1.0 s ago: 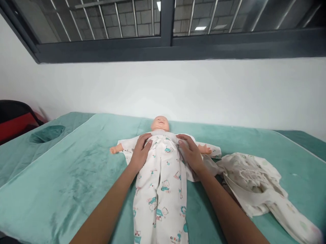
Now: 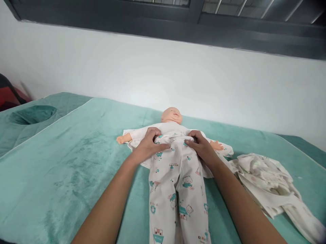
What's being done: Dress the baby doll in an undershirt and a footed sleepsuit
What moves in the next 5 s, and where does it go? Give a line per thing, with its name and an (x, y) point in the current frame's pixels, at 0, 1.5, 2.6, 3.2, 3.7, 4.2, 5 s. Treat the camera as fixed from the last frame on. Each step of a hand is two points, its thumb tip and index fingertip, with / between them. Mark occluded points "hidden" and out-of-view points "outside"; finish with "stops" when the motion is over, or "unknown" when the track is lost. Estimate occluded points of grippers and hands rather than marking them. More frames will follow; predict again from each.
white baby pants with teal print: (177, 183) (179, 195) (183, 193) (180, 198) (182, 221) outside outside
left hand: (169, 146)/(162, 137) (169, 152)/(160, 155) (169, 159)/(164, 149) (158, 151)/(154, 153) (161, 192)/(156, 191) outside/(161, 204) unknown
right hand: (186, 141)/(188, 138) (197, 176)/(197, 173) (191, 152)/(191, 155) (190, 167)/(190, 169) (195, 204)/(196, 200) outside/(196, 205) outside

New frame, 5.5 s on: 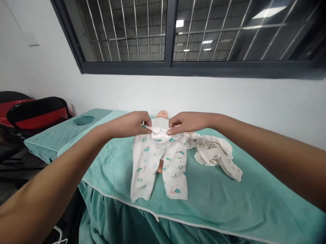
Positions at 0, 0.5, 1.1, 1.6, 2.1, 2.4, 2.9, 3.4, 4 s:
baby doll: (161, 123) (161, 123) (161, 123) (161, 123) (161, 123) (161, 123) (154, 123) (128, 121) (125, 122)
white baby pants with teal print: (160, 157) (166, 144) (158, 156) (159, 156) (141, 151) (134, 146) stops
left hand: (151, 131)/(150, 130) (168, 136)/(166, 129) (156, 140)/(153, 134) (153, 140)/(151, 139) (139, 143)/(139, 138) (153, 138)/(152, 137) (150, 126)/(152, 127) unknown
right hand: (170, 138)/(178, 133) (169, 88)/(177, 98) (170, 164)/(169, 164) (179, 170)/(174, 164) (178, 157)/(176, 157) (171, 125)/(174, 121) unknown

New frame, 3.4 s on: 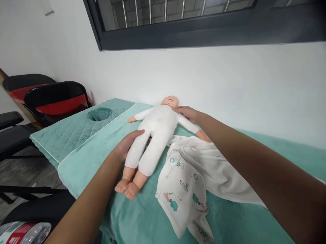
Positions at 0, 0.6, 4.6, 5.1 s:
baby doll: (159, 125) (159, 134) stops
right hand: (173, 109)/(172, 113) (210, 133)/(217, 143) outside unknown

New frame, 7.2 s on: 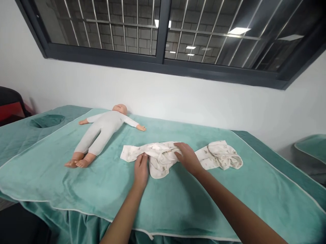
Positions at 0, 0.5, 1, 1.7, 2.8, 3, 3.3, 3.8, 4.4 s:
cream printed wrap undershirt: (159, 157) (168, 158) (175, 135) (170, 144) (157, 150) stops
left hand: (145, 154)/(149, 156) (157, 142)/(160, 140) (137, 113)/(148, 108) (124, 122)/(127, 118) (151, 139)/(149, 133) (150, 138)/(151, 133) (148, 140)/(148, 138) (149, 140)/(147, 129) (149, 135)/(147, 128)
right hand: (177, 152)/(174, 146) (176, 139)/(174, 139) (215, 125)/(201, 119) (206, 134)/(199, 134) (159, 140)/(160, 134) (160, 139)/(163, 128) (161, 140)/(163, 129) (162, 139)/(164, 129) (164, 138)/(165, 129)

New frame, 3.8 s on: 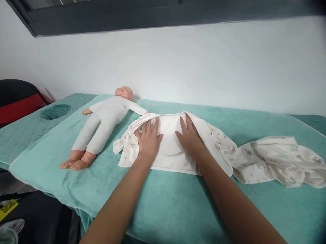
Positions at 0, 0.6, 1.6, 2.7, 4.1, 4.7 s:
left hand: (161, 134)/(158, 119) (160, 127)/(157, 117) (155, 129)/(157, 117) (157, 129)/(156, 121) (162, 141)/(157, 132) (147, 170)/(155, 162)
right hand: (178, 132)/(181, 118) (181, 131)/(182, 118) (180, 131)/(185, 118) (178, 130)/(182, 122) (167, 148)/(169, 135) (196, 179)/(191, 170)

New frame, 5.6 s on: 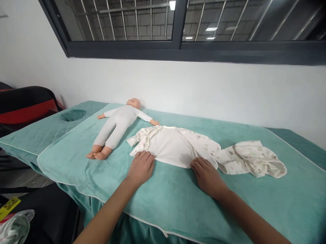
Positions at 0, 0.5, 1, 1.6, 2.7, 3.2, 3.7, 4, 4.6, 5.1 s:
left hand: (154, 160)/(155, 160) (132, 140)/(130, 137) (127, 135)/(129, 127) (126, 135)/(128, 128) (139, 134)/(141, 133) (139, 133)/(141, 133) (139, 133)/(140, 132) (139, 133)/(139, 132) (137, 133)/(136, 137) (135, 134)/(135, 134)
right hand: (195, 168)/(190, 169) (193, 165)/(191, 166) (193, 165)/(190, 165) (193, 165)/(190, 164) (220, 150)/(221, 154) (219, 145)/(224, 153) unknown

